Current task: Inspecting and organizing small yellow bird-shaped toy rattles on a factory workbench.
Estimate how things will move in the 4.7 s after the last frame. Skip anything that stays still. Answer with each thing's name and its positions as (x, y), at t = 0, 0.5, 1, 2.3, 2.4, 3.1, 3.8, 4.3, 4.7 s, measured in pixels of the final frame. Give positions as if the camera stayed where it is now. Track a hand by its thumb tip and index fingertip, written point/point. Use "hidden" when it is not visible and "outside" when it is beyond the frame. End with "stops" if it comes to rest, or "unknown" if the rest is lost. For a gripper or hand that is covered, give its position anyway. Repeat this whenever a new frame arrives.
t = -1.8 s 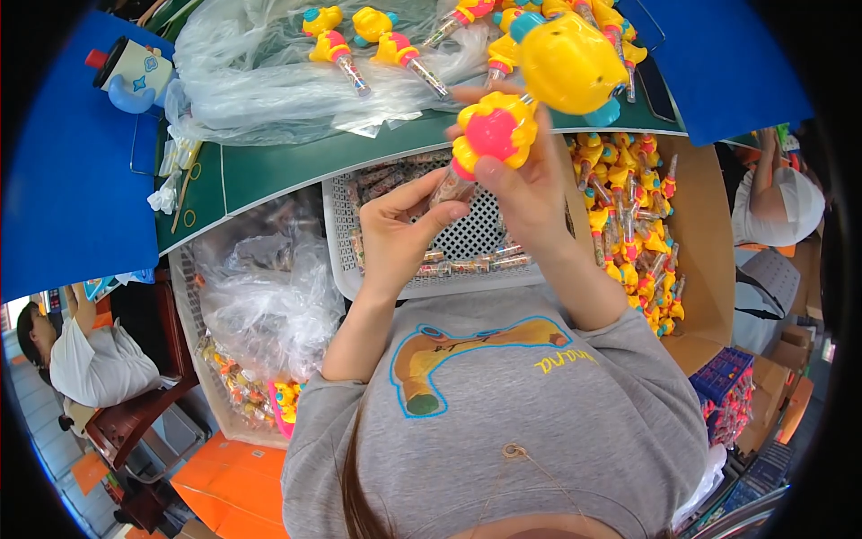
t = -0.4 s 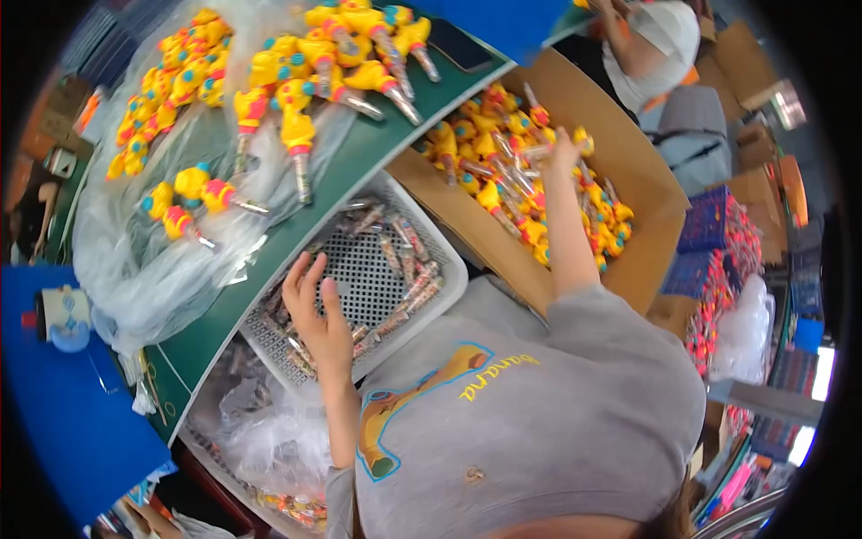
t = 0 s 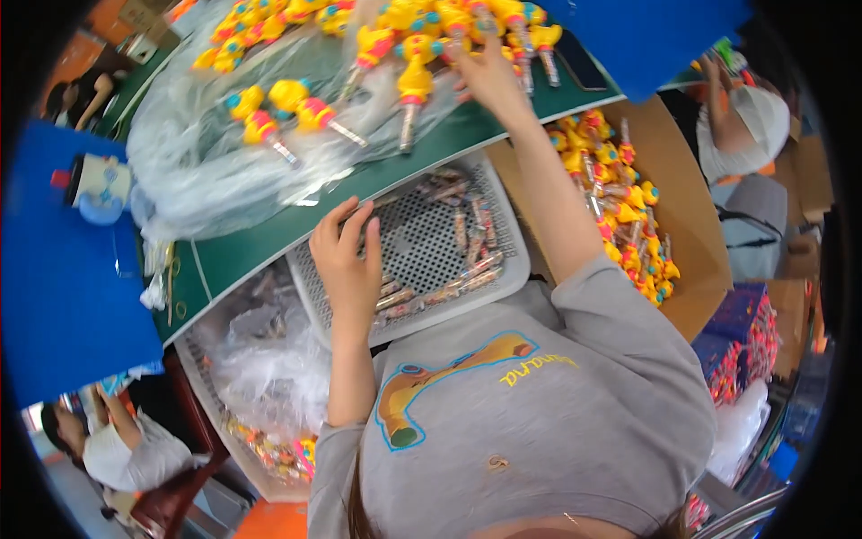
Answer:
yellow toy rattle with clear tube handle: (480, 11) (478, 20) (498, 15) (447, 104) (445, 105) (512, 114) (499, 89) (501, 89) (460, 91)
small clear plastic sleeve: hidden hidden hidden (328, 186) (329, 187) (327, 192) (393, 233) (395, 233) (399, 237)
left hand: (372, 226)/(366, 207) (324, 195)/(311, 184) (340, 172)/(328, 161) (320, 202)/(320, 187) (327, 196)/(323, 190) (314, 199)/(311, 197) (388, 245)/(376, 227) (392, 248)/(377, 229) (396, 252)/(381, 234)
right hand: (453, 51)/(473, 40) (487, 45)/(475, 48) (485, 79)/(474, 47) (451, 185)/(441, 142) (450, 189)/(440, 145) (484, 157)/(447, 121) (454, 139)/(425, 118) (444, 139)/(427, 111) (426, 138)/(409, 118)

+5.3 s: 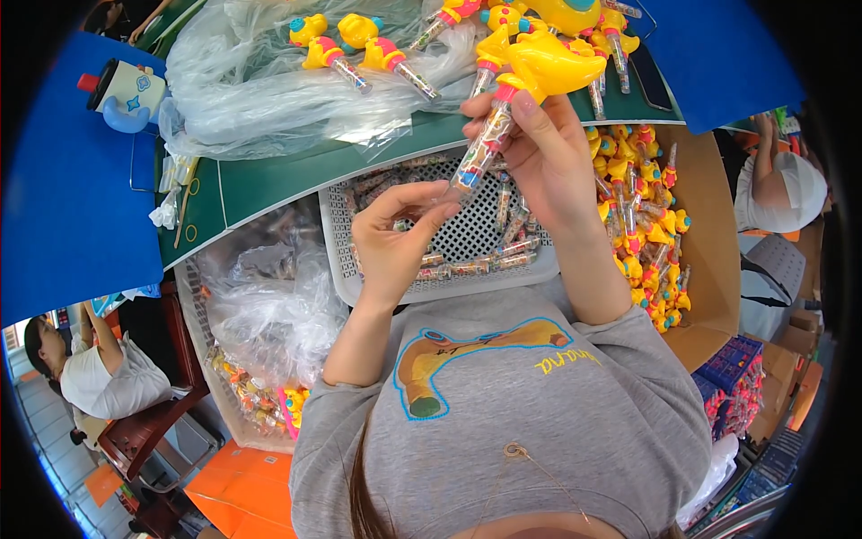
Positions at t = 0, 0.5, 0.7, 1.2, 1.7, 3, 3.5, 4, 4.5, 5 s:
yellow toy rattle with clear tube handle: (543, 67) (519, 71) (501, 94) (478, 140) (502, 176) hidden hidden hidden hidden hidden
yellow toy rattle with clear tube handle: (539, 32) (539, 32) (539, 32) (539, 32) (539, 32) (539, 32) (545, 35) (557, 27) (567, 50) (600, 102)
small clear plastic sleeve: (454, 194) (454, 188) (453, 190) (451, 215) (462, 226) hidden hidden hidden hidden hidden
left hand: (449, 210)/(437, 188) (450, 208)/(442, 184) (448, 203)/(448, 177) (448, 189)/(450, 167) (437, 183)/(428, 156) (431, 177)/(426, 154) (396, 166)/(394, 146) (396, 164)/(378, 128) (393, 151)/(388, 142) (385, 153)/(380, 149)
right hand: (527, 95)/(507, 75) (491, 111)/(483, 81) (469, 146)/(467, 94) (467, 161)/(469, 105) (511, 174)/(500, 154) (630, 111)/(628, 97) (560, 54)/(559, 50) (581, 69)/(560, 57) (574, 103)/(559, 74) (578, 132)/(571, 76)

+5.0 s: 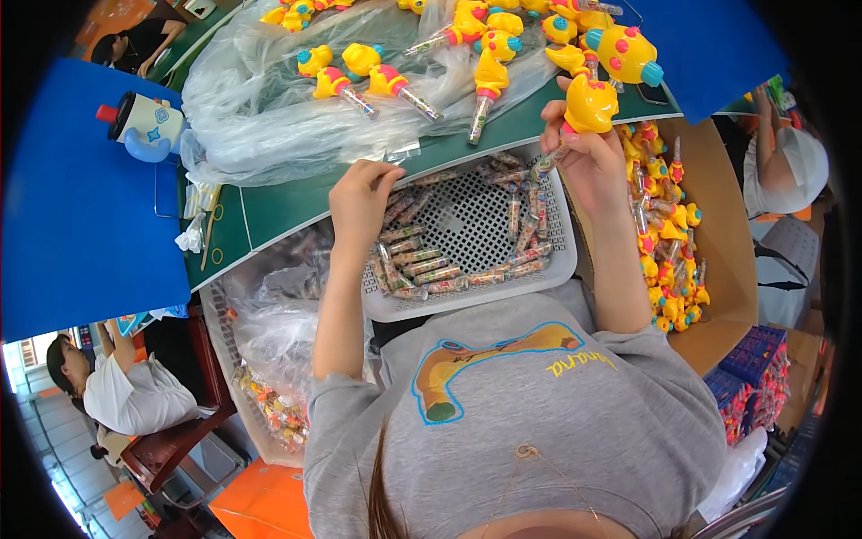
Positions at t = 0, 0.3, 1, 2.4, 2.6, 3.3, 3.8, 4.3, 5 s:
yellow toy rattle with clear tube handle: (590, 105) (576, 111) (563, 120) (528, 161) (559, 157) (529, 175) (538, 171) (590, 122) (537, 115)
small clear plastic sleeve: (393, 160) (387, 162) (386, 165) (464, 205) (452, 205) (458, 212) (461, 214) (477, 229) (472, 231)
left hand: (397, 173)/(392, 170) (396, 173)/(391, 173) (394, 178)/(387, 171) (454, 207)/(453, 195) (444, 206)/(442, 197) (454, 220)/(456, 211) (458, 223)/(456, 216) (461, 236)/(458, 232) (465, 240)/(461, 225)
right hand: (571, 136)/(561, 83) (557, 139)/(541, 90) (544, 149)/(527, 103) (484, 199)/(486, 165) (493, 179)/(508, 143) (473, 203)/(488, 178) (481, 202)/(490, 149) (599, 143)/(552, 77) (515, 145)/(488, 100)

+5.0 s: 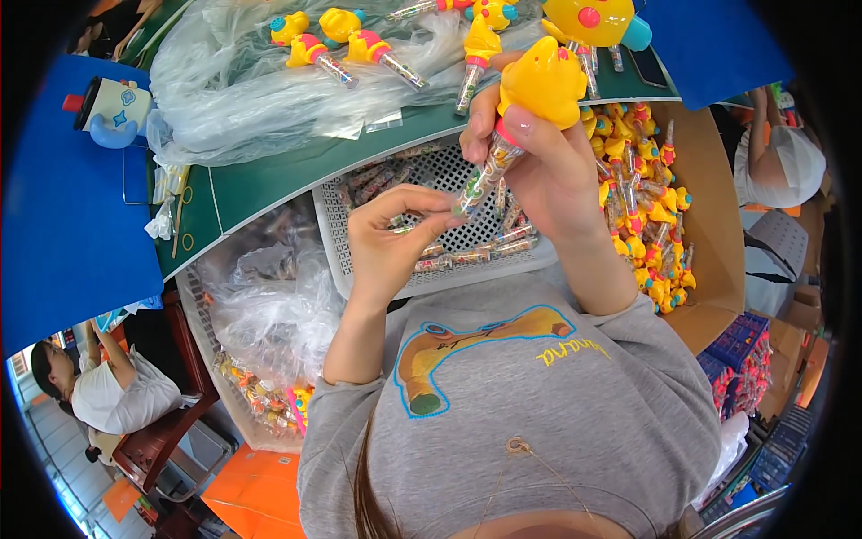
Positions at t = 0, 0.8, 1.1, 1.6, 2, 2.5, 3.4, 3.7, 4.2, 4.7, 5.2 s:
yellow toy rattle with clear tube handle: (541, 86) (462, 147) (605, 137) hidden hidden hidden hidden hidden hidden hidden hidden
yellow toy rattle with clear tube handle: (567, 33) (567, 33) (567, 33) (567, 33) (566, 31) (588, 24) (579, 45) (571, 47) (579, 55) (574, 59) (562, 58)
small clear plastic sleeve: (459, 210) (526, 165) (547, 150) hidden hidden hidden hidden hidden hidden hidden hidden
left hand: (452, 220)/(448, 203) (434, 187)/(423, 165) (462, 186)/(460, 151) (449, 187)/(451, 162) (412, 179)/(402, 152) (390, 125)/(365, 103) (394, 113)/(369, 98) (404, 119)/(380, 110) (362, 150)/(356, 127) (367, 171)/(363, 153) (352, 139)/(350, 136)
right hand: (518, 117)/(486, 66) (441, 179)/(442, 143) (590, 146)/(596, 130) (704, 222)/(707, 218) (570, 56)/(589, 46) (603, 55)/(591, 54) (597, 83)/(576, 70) (590, 88)/(568, 73) (598, 96)/(576, 82) (594, 99)/(572, 84) (583, 99)/(561, 84)

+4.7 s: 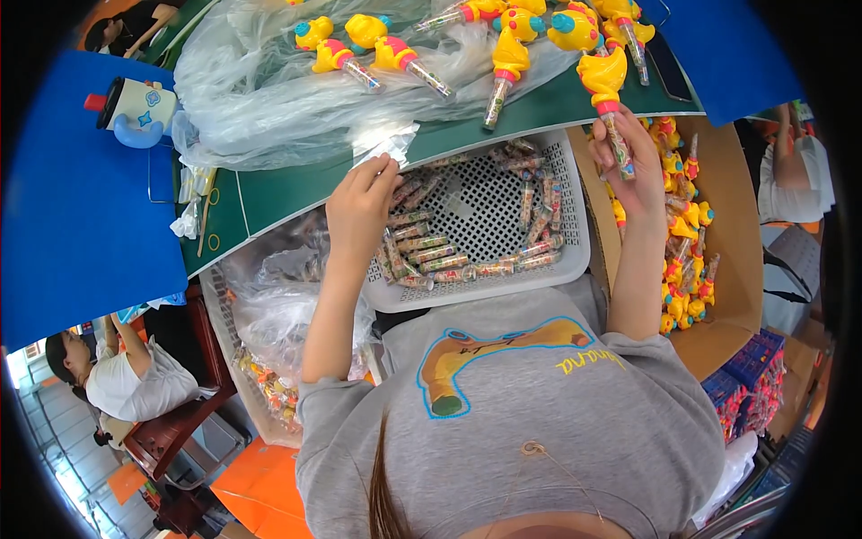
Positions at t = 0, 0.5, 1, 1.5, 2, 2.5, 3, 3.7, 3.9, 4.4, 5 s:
yellow toy rattle with clear tube handle: (602, 75) (589, 75) (590, 85) (593, 149) (645, 129) (600, 112) (534, 134) (526, 175) (613, 169) (687, 276) hidden
small clear plastic sleeve: hidden (378, 140) (365, 140) (439, 180) (496, 208) (485, 207) (488, 202) (479, 206) (535, 172) (691, 242) hidden
left hand: (395, 181)/(391, 163) (381, 149)/(379, 146) (346, 131)/(347, 132) (428, 173)/(408, 171) (485, 205)/(469, 196) (487, 217)/(474, 196) (494, 221)/(483, 185) (486, 208)/(476, 163) (497, 216)/(479, 148) (490, 214)/(461, 143) (474, 213)/(445, 148)
right hand: (621, 116)/(599, 100) (609, 117)/(588, 100) (591, 137)/(565, 104) (572, 191)/(543, 127) (690, 165)/(592, 76) (617, 135)/(547, 99) (514, 173)/(488, 118) (500, 183)/(490, 167) (590, 162)/(582, 151) (694, 270)/(692, 250) (728, 216)/(724, 203)

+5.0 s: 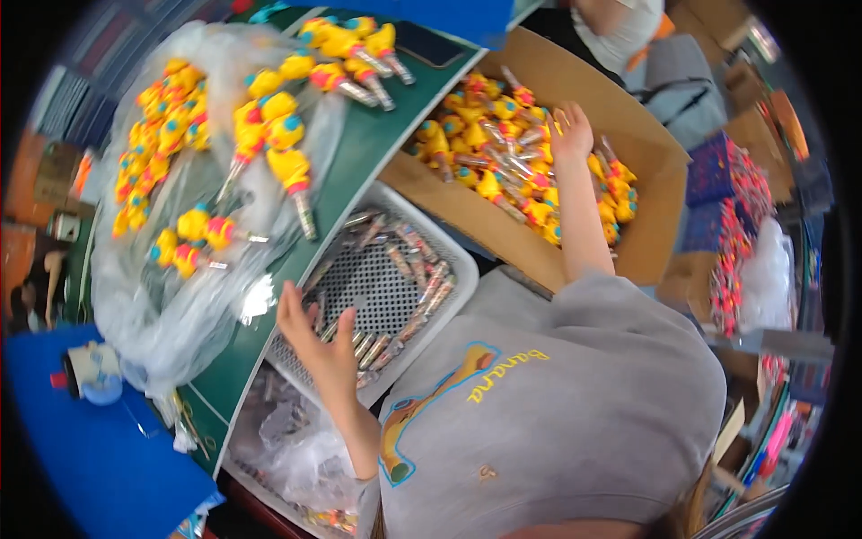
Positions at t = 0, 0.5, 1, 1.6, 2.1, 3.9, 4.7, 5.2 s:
yellow toy rattle with clear tube handle: (342, 43) (342, 43) (339, 60) (320, 130) (314, 157) (295, 268) (284, 170) (279, 185)
small clear plastic sleeve: hidden hidden hidden hidden (271, 298) (327, 303) (334, 310) (336, 310)
left hand: (350, 309)/(291, 283) (296, 335)/(269, 325) (281, 302)/(261, 293) (274, 309)/(267, 296) (278, 301)/(274, 300) (323, 313)/(322, 297) (341, 317)/(327, 326) (339, 319)/(324, 322)
right hand: (576, 107)/(566, 99) (337, 86)/(348, 80) (344, 100)/(336, 75) (340, 171)/(329, 135) (338, 190)/(323, 156) (334, 289)/(291, 245) (338, 170)/(268, 203) (307, 214)/(265, 197)

